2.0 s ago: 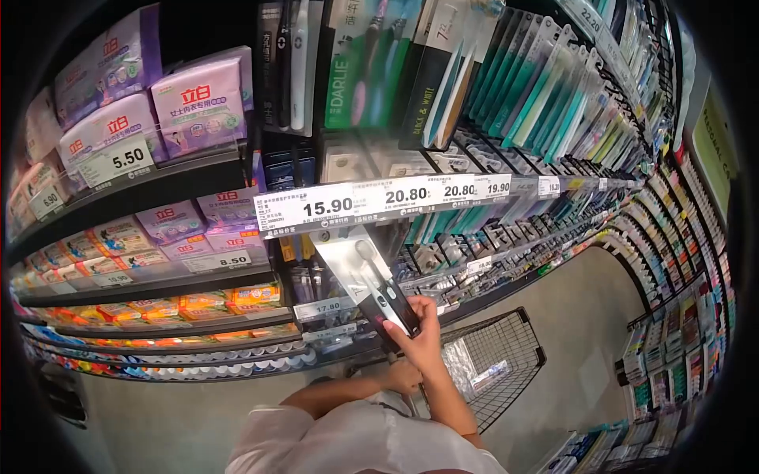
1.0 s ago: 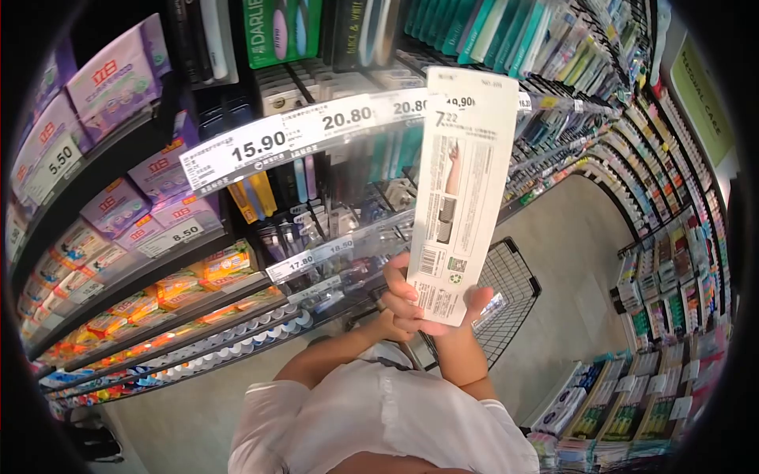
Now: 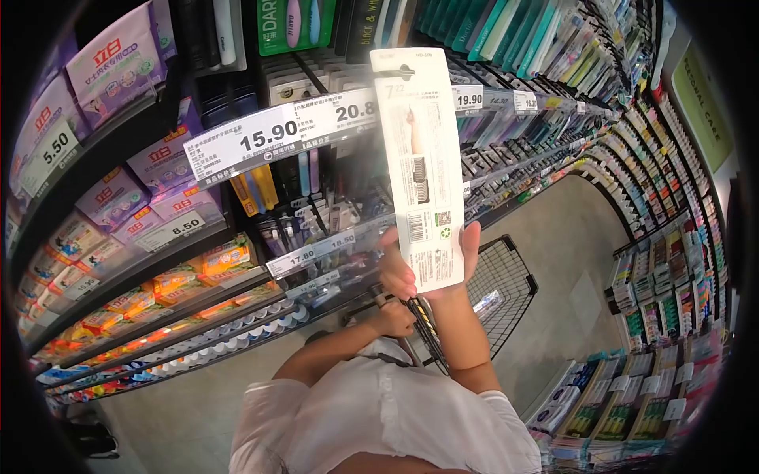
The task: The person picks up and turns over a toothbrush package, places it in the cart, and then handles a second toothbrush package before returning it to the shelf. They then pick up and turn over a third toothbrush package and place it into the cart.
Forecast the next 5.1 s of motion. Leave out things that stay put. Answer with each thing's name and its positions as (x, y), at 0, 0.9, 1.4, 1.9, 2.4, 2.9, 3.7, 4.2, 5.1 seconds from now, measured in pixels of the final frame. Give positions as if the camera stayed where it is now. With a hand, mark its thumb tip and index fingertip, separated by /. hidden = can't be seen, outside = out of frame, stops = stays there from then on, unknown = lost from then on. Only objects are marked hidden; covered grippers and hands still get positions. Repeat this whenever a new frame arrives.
black and white toothbrush pack: (420, 168) (391, 166) (383, 170) (379, 171) (325, 205) (310, 224) (310, 227) (307, 265) (342, 207)
right hand: (487, 222)/(381, 237) (478, 218)/(383, 207) (474, 218)/(381, 208) (473, 216)/(381, 202) (439, 235)/(357, 244) (412, 243)/(341, 261) (416, 252)/(350, 273) (373, 309)/(357, 253) (354, 255)/(392, 213)

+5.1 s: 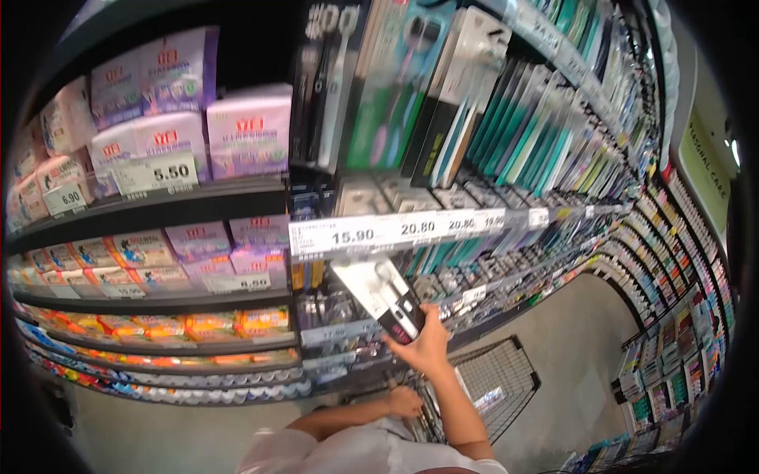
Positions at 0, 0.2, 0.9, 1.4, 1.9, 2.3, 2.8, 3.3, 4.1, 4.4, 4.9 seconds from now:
black and white toothbrush pack: (382, 296) (379, 296) (389, 286) (387, 279) (389, 282) (393, 285) (364, 268) (355, 267) (363, 278) (366, 277) (368, 245)
left hand: (417, 412)/(414, 405) (416, 412)/(413, 406) (416, 413)/(413, 405) (418, 409)/(422, 402) (418, 408)/(418, 403) (416, 412)/(414, 406) (423, 413)/(433, 397) (424, 412)/(431, 394) (424, 411)/(431, 399) (426, 411)/(435, 396) (415, 410)/(416, 404)
right hand: (386, 336)/(422, 306) (383, 337)/(419, 306) (375, 324)/(417, 290) (365, 312)/(411, 285) (375, 318)/(402, 290) (381, 321)/(409, 291) (343, 284)/(383, 270) (333, 276)/(374, 264) (347, 304)/(370, 284) (345, 302)/(384, 282) (413, 338)/(432, 332)

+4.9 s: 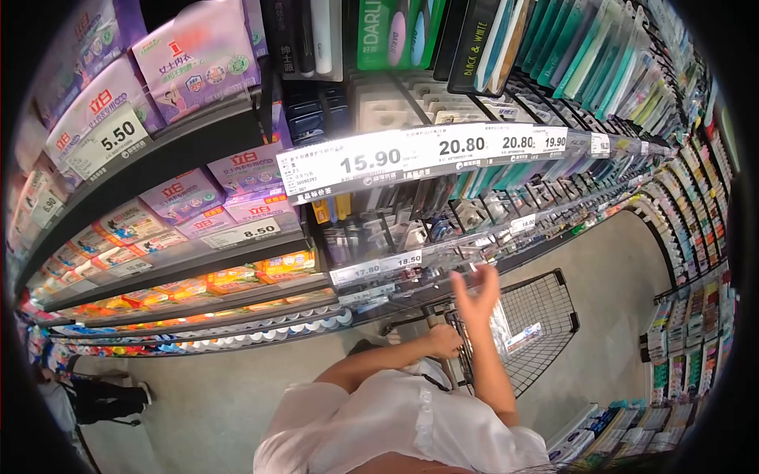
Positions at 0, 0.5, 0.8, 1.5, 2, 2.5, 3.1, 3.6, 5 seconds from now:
yellow and blue toothbrush pack: hidden (466, 336) (466, 336) (461, 333) (482, 323) (542, 289) (478, 249) (358, 214) (327, 184)
left hand: (454, 351)/(456, 343) (450, 362)/(448, 356) (440, 374)/(437, 370) (414, 381)/(413, 377) (442, 363)/(439, 357) (452, 345)/(447, 341) (453, 346)/(449, 340) (453, 364)/(450, 357) (461, 379)/(452, 374)
right hand: (455, 276)/(476, 270) (472, 358)/(474, 362) (462, 351)/(474, 349) (447, 354)/(465, 347) (477, 344)/(486, 344) (514, 310)/(523, 309) (451, 292)/(475, 267) (358, 277)/(381, 233) (472, 388)/(482, 387)

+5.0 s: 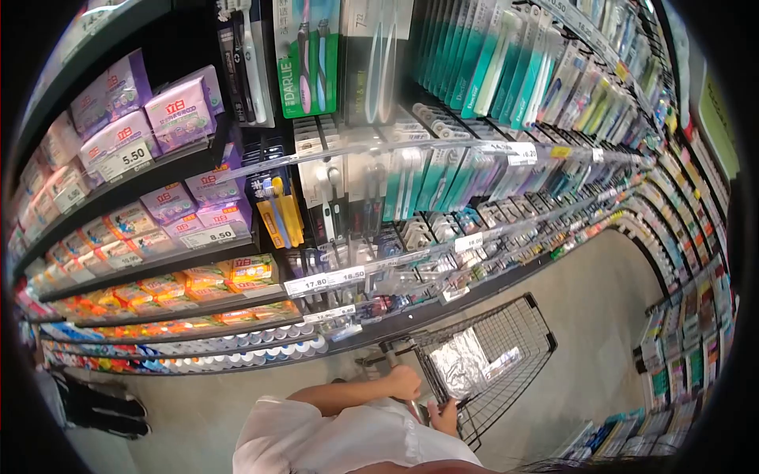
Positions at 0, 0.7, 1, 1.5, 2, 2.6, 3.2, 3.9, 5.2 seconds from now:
white and purple toothbrush pack: (502, 361) (502, 361) (502, 361) (502, 361) (502, 361) (502, 361) (502, 361) (571, 322) (586, 299)
black wire shopping cart: (480, 361) (480, 361) (480, 361) (512, 349) (526, 339) (558, 322) (581, 293) (597, 273) (604, 271)
hinged price label strip: (356, 149) (356, 149) (348, 156) (341, 172) (327, 150) hidden hidden hidden hidden
left hand: (418, 393)/(409, 388) (423, 320)/(422, 312) (340, 189)/(336, 149) (392, 209)/(405, 168) (499, 342)/(501, 335) (535, 325)/(534, 320) (567, 289)/(566, 286) (591, 270)/(590, 264) (595, 261)/(593, 259)
right hand: (432, 403)/(443, 403) (477, 385)/(491, 381) (480, 382)/(494, 377) (481, 379)/(492, 377) (497, 372)/(505, 370) (549, 347)/(555, 343) (587, 313)/(588, 313) (582, 304)/(587, 311) (602, 286)/(603, 288)

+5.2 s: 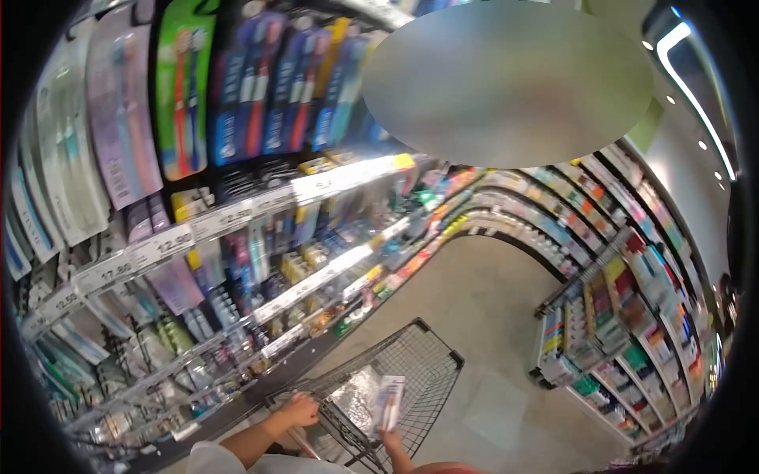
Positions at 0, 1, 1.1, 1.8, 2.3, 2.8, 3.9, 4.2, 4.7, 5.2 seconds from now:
white and purple toothbrush pack: (389, 404) (408, 231) (409, 222) (431, 222) (445, 208) (475, 198) (481, 181) (469, 189) (466, 187) (459, 217)
black wire shopping cart: (379, 397) (429, 324) (431, 319) (448, 284) (450, 264) (454, 252) (481, 233) stops
left hand: (316, 421)/(311, 416) (370, 377)/(358, 375) (372, 375)/(361, 373) (402, 346)/(390, 346) (409, 328)/(401, 331) (420, 306)/(410, 309) (453, 280)/(445, 281) stops
right hand: (376, 427)/(384, 423) (399, 277)/(401, 261) (402, 266)/(403, 250) (433, 261)/(429, 243) (439, 238)/(437, 223) (482, 213)/(461, 201) (481, 192)/(471, 187) (475, 198)/(469, 195) (468, 201)/(471, 199) (461, 228)/(456, 223)

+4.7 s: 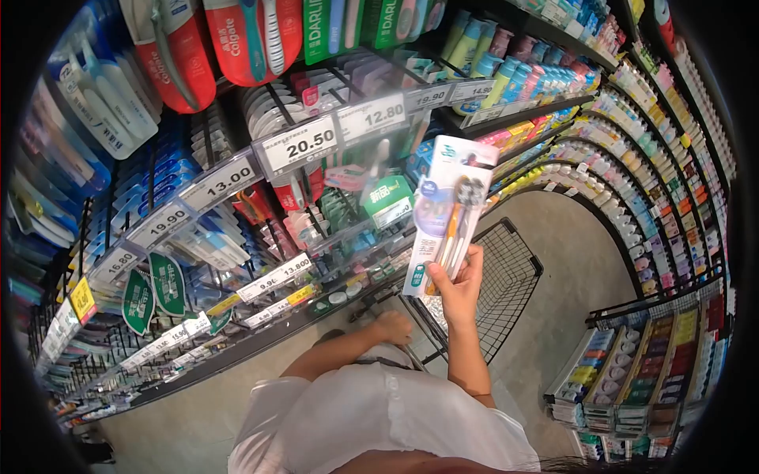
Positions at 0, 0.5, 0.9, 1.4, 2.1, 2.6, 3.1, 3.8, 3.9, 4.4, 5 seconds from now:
white and purple toothbrush pack: (448, 216) (426, 269) (390, 273) (319, 235) (361, 263) (414, 255) (417, 248) (355, 263) (352, 254) (287, 236) (285, 238)
black wire shopping cart: (480, 294) (474, 304) (464, 315) (450, 307) stops
left hand: (408, 340)/(398, 333) (405, 348)/(397, 342) (399, 359)/(392, 351) (383, 362)/(377, 356) (386, 364)/(378, 356) (390, 356)/(383, 348) (392, 352)/(385, 345) (387, 354)/(377, 348) (387, 354)/(378, 347) (386, 355)/(380, 346) (388, 354)/(383, 344)
right hand: (431, 266)/(453, 250) (411, 306)/(421, 279) (384, 313)/(390, 287) (320, 270)/(329, 239) (360, 289)/(366, 265) (417, 263)/(361, 280) (420, 255)/(360, 269) (356, 276)/(359, 249) (350, 256)/(352, 242) (308, 209)/(335, 178) (284, 210)/(331, 173)

